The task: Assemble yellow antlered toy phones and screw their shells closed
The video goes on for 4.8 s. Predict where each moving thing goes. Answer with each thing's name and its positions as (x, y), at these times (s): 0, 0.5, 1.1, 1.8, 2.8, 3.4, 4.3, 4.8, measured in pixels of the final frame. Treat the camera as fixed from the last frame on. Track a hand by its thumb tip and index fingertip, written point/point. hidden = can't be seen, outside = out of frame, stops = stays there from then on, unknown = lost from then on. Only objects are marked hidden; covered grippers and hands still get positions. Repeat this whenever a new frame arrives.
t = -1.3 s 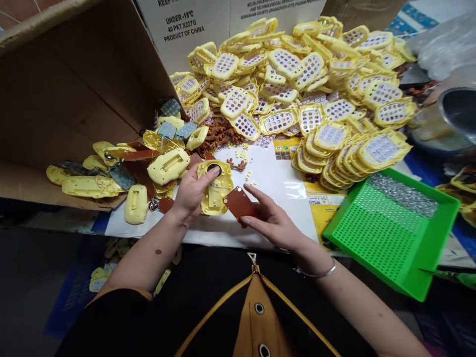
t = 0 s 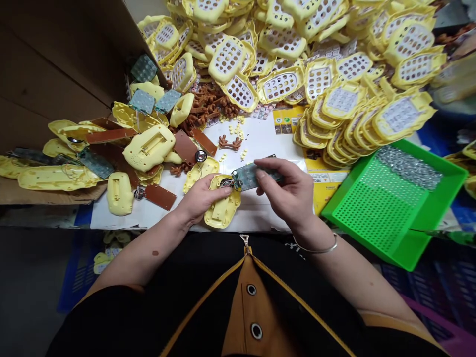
yellow phone back shell: (222, 203) (228, 204) (233, 207) (227, 198) (223, 198) (217, 198) (220, 197) (228, 200)
green and brown circuit board with speaker: (255, 175) (250, 181) (250, 175) (229, 204) (225, 201) (221, 201) (221, 197) (229, 200)
left hand: (236, 191)/(231, 180) (239, 189)/(239, 179) (239, 196)/(240, 188) (231, 191)/(232, 182) (219, 191)/(223, 181) (212, 190)/(218, 180) (231, 197)/(226, 174) (240, 198)/(235, 182)
right hand: (253, 179)/(253, 164) (249, 187)/(253, 178) (249, 179)/(249, 173) (236, 216)/(230, 206) (236, 210)/(225, 202) (227, 214)/(217, 200) (218, 218)/(217, 181) (236, 201)/(228, 180)

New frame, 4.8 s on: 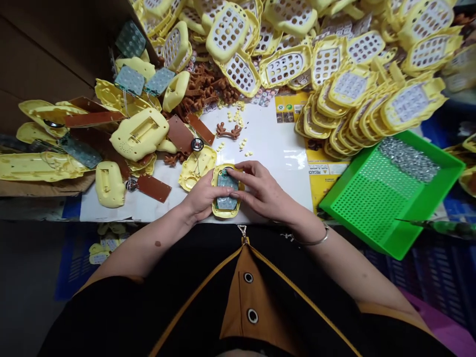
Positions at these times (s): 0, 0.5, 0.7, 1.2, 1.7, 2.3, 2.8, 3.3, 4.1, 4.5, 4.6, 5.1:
yellow phone back shell: (225, 191) (227, 190) (227, 189) (228, 189) (228, 188) (318, 182) (330, 174) (329, 173) (327, 175) stops
green and brown circuit board with speaker: (226, 191) (228, 190) (228, 189) (228, 189) (229, 189) (318, 183) (329, 175) (329, 175) (326, 177) stops
left hand: (238, 189)/(233, 172) (239, 189)/(233, 170) (240, 188)/(231, 170) (240, 188)/(230, 168) (241, 188)/(233, 169) (340, 188)/(330, 166) (352, 178)/(339, 159) (351, 177)/(336, 158) (341, 179)/(341, 159) (343, 179)/(344, 159) (341, 179)/(343, 159) (339, 180)/(342, 161)
right hand: (233, 193)/(226, 171) (233, 192)/(224, 171) (234, 192)/(224, 170) (237, 197)/(225, 173) (242, 197)/(230, 174) outside outside outside unknown

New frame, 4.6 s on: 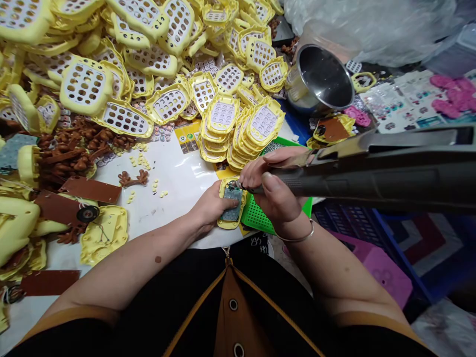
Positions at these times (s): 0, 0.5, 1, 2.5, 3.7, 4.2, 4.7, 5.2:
yellow phone back shell: (231, 203) (230, 203) (231, 202) (231, 200) (229, 202) (193, 231) (77, 315) (39, 327)
green and brown circuit board with speaker: (231, 205) (231, 205) (232, 203) (231, 202) (230, 203) (192, 234) (77, 320) (39, 332)
electric screwdriver: (368, 171) (380, 172) (429, 171) (393, 259) (375, 253) (362, 259) (346, 265) (327, 273)
left hand: (241, 205)/(240, 184) (241, 206)/(240, 186) (243, 203)/(238, 184) (242, 202)/(237, 184) (242, 204)/(237, 184) (201, 238)/(202, 215) (82, 323)/(96, 284) (40, 336)/(62, 297)
right hand: (262, 180)/(271, 160) (264, 182)/(269, 162) (321, 168)/(328, 156) (302, 251)/(310, 232) (289, 254)/(296, 235) unknown

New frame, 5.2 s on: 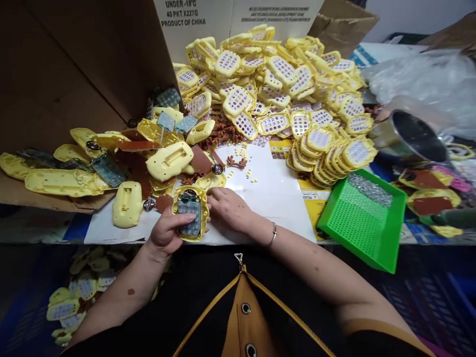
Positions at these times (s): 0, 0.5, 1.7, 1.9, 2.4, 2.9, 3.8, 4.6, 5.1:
yellow phone back shell: (190, 213) (201, 221) (234, 223) (230, 230) (239, 253) (244, 263) (250, 226) (232, 203) (231, 211)
green and brown circuit board with speaker: (189, 216) (200, 223) (234, 225) (230, 231) (239, 256) (245, 264) (250, 229) (232, 204) (231, 212)
brown plastic antlers: (237, 163) (234, 167) (246, 193) (243, 198) (256, 219) (260, 227) (259, 195) (237, 178) (237, 183)
left hand: (195, 217)/(199, 204) (214, 222)/(212, 209) (248, 224)/(239, 207) (246, 233)/(239, 215) (255, 261)/(248, 241) (261, 271)/(254, 251) (264, 229)/(256, 212) (244, 201)/(234, 194) (241, 208)/(234, 200)
right hand: (207, 208)/(205, 203) (236, 166)/(239, 164) (253, 202)/(253, 196) (253, 207)/(250, 199) (254, 231)/(249, 224) (258, 231)/(253, 228) (289, 196)/(277, 191) (321, 146)/(315, 150) (322, 144)/(318, 153)

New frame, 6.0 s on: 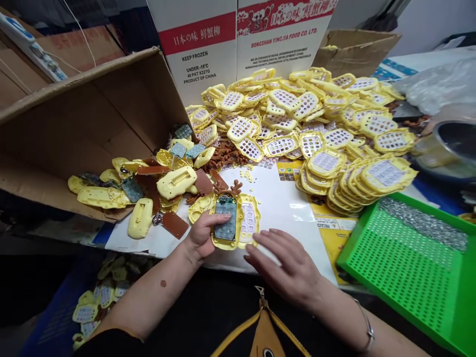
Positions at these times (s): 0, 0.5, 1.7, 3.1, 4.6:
yellow phone back shell: (225, 220) (230, 226) (248, 216) (249, 217) (253, 236)
brown plastic antlers: (230, 188) (240, 192) (260, 194) (259, 196) (249, 221)
yellow phone front shell with keypad: (248, 220) (256, 228) (258, 218) (258, 219) (262, 256)
left hand: (232, 218)/(236, 210) (238, 225)/(246, 211) (256, 217)/(252, 193) (258, 218)/(253, 195) (261, 237)/(258, 225)
right hand: (262, 258)/(247, 246) (267, 228)/(242, 216) (244, 237)/(238, 216) (247, 239)/(242, 213) (256, 242)/(249, 238)

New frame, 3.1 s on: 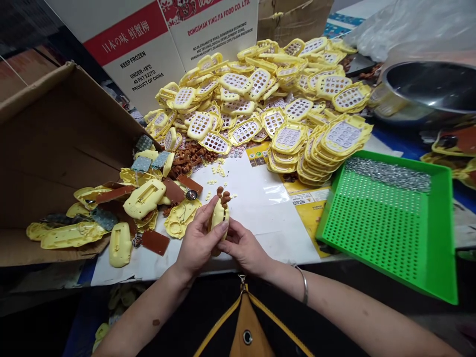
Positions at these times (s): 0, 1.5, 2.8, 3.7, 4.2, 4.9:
yellow phone back shell: (218, 220) (224, 240) (235, 230) (221, 240) (229, 229) (225, 229)
brown plastic antlers: (223, 196) (218, 225) hidden (233, 240) (235, 235) (237, 228)
yellow phone front shell with keypad: (225, 221) (233, 260) hidden hidden hidden hidden
left hand: (224, 220)/(218, 196) (228, 240)/(229, 226) (227, 237)/(236, 229) (219, 244)/(228, 233) (228, 235)/(236, 225) (228, 232)/(228, 205)
right hand: (217, 245)/(213, 217) (226, 246)/(224, 240) (234, 231)/(238, 233) (235, 244)/(229, 242) (237, 232)/(237, 230) (223, 234)/(222, 223)

